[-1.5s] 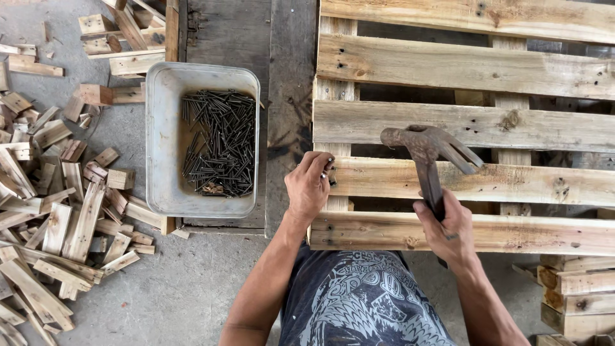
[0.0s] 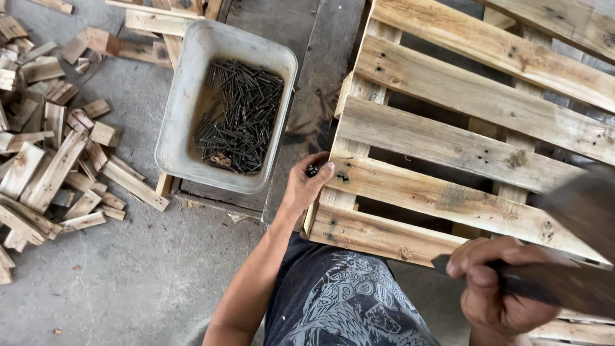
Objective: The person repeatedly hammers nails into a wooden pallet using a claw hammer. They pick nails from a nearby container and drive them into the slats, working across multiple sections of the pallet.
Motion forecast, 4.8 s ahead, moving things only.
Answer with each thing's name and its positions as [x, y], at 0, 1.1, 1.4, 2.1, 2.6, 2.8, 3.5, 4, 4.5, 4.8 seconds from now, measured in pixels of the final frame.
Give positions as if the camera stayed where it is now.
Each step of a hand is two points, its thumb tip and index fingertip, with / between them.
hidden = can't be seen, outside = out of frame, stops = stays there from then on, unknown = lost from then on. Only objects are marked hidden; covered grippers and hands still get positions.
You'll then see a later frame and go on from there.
rusty claw hammer: [577, 284] [520, 269] [446, 182] [586, 278] [565, 213] [390, 176] [391, 202] [395, 205] [399, 207] [400, 207]
handful of dark nails: [312, 170] [311, 166] [315, 167] [319, 164] [320, 157] [318, 154] [295, 174] [299, 180] [307, 172] [320, 178]
left hand: [332, 166]/[328, 152] [331, 163]/[324, 154] [333, 165]/[323, 158] [341, 161]/[330, 161] [341, 155]/[332, 156] [337, 151]/[328, 151] [292, 152]/[302, 148] [301, 157]/[305, 151] [326, 167]/[324, 165] [336, 170]/[331, 168]
right hand: [476, 263]/[489, 246] [533, 275]/[539, 263] [429, 216]/[440, 214] [471, 230]/[463, 225] [460, 218]/[464, 210] [398, 201]/[403, 198] [377, 223]/[386, 219] [377, 229]/[386, 228] stops

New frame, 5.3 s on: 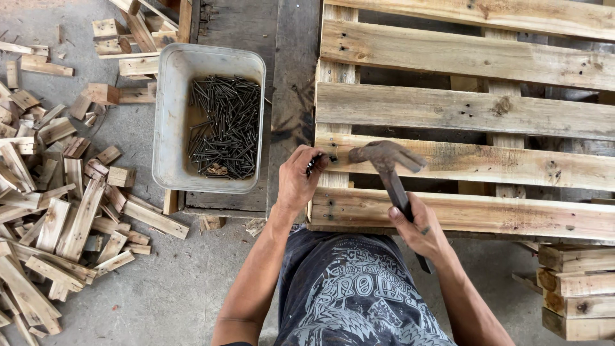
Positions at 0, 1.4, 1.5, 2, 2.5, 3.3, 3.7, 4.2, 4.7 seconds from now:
rusty claw hammer: [396, 190] [563, 248] [434, 187] [410, 182] [398, 183] [419, 191] [408, 198] [398, 177] [395, 170]
handful of dark nails: [312, 164] [324, 128] [326, 126] [329, 125] [329, 124] [310, 130] [300, 133] [291, 131] [275, 138]
left hand: [327, 158]/[324, 153] [344, 125]/[341, 116] [345, 125]/[342, 116] [346, 125]/[344, 114] [347, 127]/[340, 111] [313, 114]/[328, 120] [294, 113]/[299, 113] [289, 112]/[298, 109] [274, 119]/[278, 121]
right hand: [388, 211]/[397, 214] [479, 233]/[472, 227] [403, 205]/[406, 175] [403, 210]/[410, 203] [393, 208]/[402, 198] [406, 219]/[416, 217] [397, 219]/[408, 218] [397, 196]/[402, 205] [391, 192]/[402, 189]

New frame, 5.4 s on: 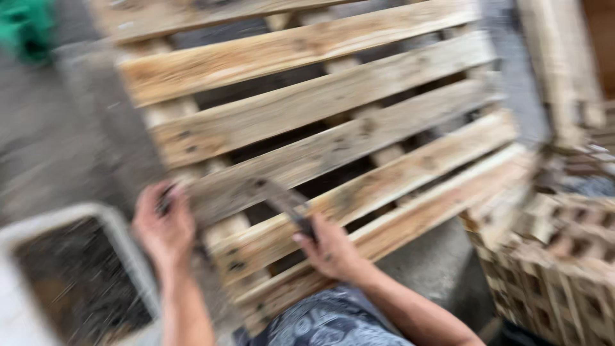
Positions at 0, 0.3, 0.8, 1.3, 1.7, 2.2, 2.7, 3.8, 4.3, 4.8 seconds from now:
rusty claw hammer: [293, 211] [302, 209] [303, 207] [304, 204] [301, 207] [329, 239] [376, 164] [309, 201] [284, 171] [309, 170]
handful of dark nails: [164, 202] [176, 184] [156, 198] [193, 189] [191, 191] [216, 222] [261, 201] [210, 187] [209, 175] [195, 188]
single steel nail: hidden [166, 172] [153, 180] [183, 178] [180, 178] hidden hidden [191, 179] [195, 173] [197, 179]
left hand: [179, 189]/[176, 187] [186, 169]/[181, 168] [175, 179]/[176, 175] [201, 169]/[196, 169] [200, 175]/[192, 174] [224, 207]/[216, 199] [278, 207]/[271, 190] [208, 181]/[204, 171] [212, 173]/[207, 162] [201, 173]/[182, 167]
right hand: [296, 237]/[311, 231] [298, 232]/[304, 211] [300, 230]/[307, 213] [299, 226]/[307, 218] [300, 229]/[305, 209] [318, 248]/[322, 232] [346, 204]/[349, 192] [307, 226]/[313, 214] [281, 204]/[300, 205] [304, 208]/[310, 205]

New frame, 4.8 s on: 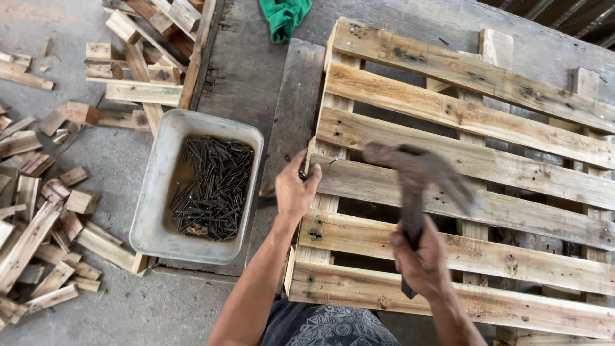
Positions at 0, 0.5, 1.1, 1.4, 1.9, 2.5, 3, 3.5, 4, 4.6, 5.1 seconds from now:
rusty claw hammer: [413, 207] [381, 203] [393, 198] [380, 213] [371, 235] [357, 254] [347, 291] hidden hidden [354, 272] [348, 254]
handful of dark nails: [303, 175] [303, 174] [304, 175] [304, 175] [297, 187] [292, 148] [291, 156] [299, 149] [296, 148] [294, 149] [269, 200]
left hand: [315, 167]/[303, 155] [318, 167]/[315, 160] [315, 168]/[310, 155] [316, 165]/[309, 153] [309, 176]/[304, 163] [310, 141]/[304, 131] [307, 146]/[303, 139] [312, 137]/[309, 131] [311, 134]/[307, 141] [308, 138]/[306, 150] [289, 189]/[282, 180]
right hand: [392, 234]/[396, 236] [369, 224]/[379, 223] [370, 218]/[375, 212] [366, 234]/[375, 237] [359, 253]/[371, 256] [349, 271]/[359, 256] [333, 300]/[343, 286] unknown

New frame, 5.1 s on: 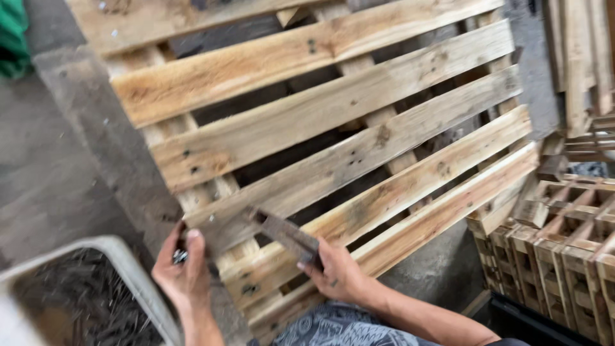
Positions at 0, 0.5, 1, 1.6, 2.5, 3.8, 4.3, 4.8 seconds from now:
rusty claw hammer: [296, 244] [322, 204] [311, 229] [324, 204] [325, 184] [344, 138] [298, 173] [509, 240]
handful of dark nails: [180, 256] [186, 225] [187, 231] [195, 206] [194, 200] [189, 192] [188, 190] [199, 253]
left hand: [193, 230]/[182, 219] [200, 214]/[188, 188] [195, 215]/[184, 193] [206, 194]/[193, 175] [206, 186]/[206, 197] [202, 177]/[206, 188] [197, 178]/[202, 181] [175, 242]/[190, 234]
right hand: [302, 263]/[313, 251] [318, 235]/[324, 231] [313, 255]/[326, 246] [330, 234]/[332, 231] [321, 216]/[326, 213] [349, 196]/[347, 180] [302, 207]/[309, 198] [387, 231]/[389, 229]

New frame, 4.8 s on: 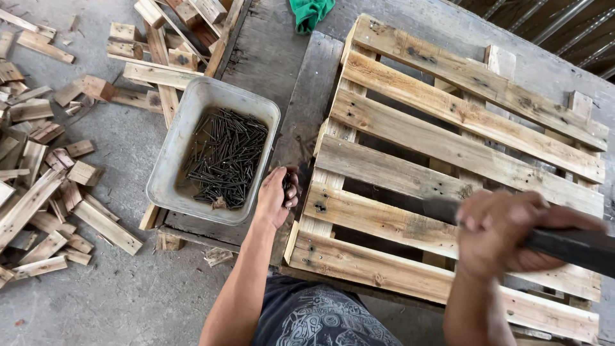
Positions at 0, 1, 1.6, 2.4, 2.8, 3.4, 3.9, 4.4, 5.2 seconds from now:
rusty claw hammer: [567, 245] [370, 178] [385, 195] [400, 200] [410, 224] [404, 218] [361, 180] [438, 174] [465, 176]
handful of dark nails: [287, 187] [291, 191] [310, 157] [318, 160] [307, 161] [301, 159] [317, 162] [315, 136] [319, 139]
left hand: [283, 168]/[294, 170] [296, 179]/[302, 176] [328, 159]/[324, 144] [329, 157]/[332, 153] [312, 161]/[320, 155] [311, 158]/[316, 156] [330, 158]/[329, 154] [328, 133]/[319, 121] [334, 133]/[325, 129]
right hand: [467, 209]/[469, 208] [374, 187]/[386, 190] [367, 211]/[376, 217] [381, 224]/[385, 227] [392, 246]/[396, 240] [391, 241]/[391, 232] [364, 206]/[373, 200] [402, 199]/[409, 194] [453, 212]/[454, 207]

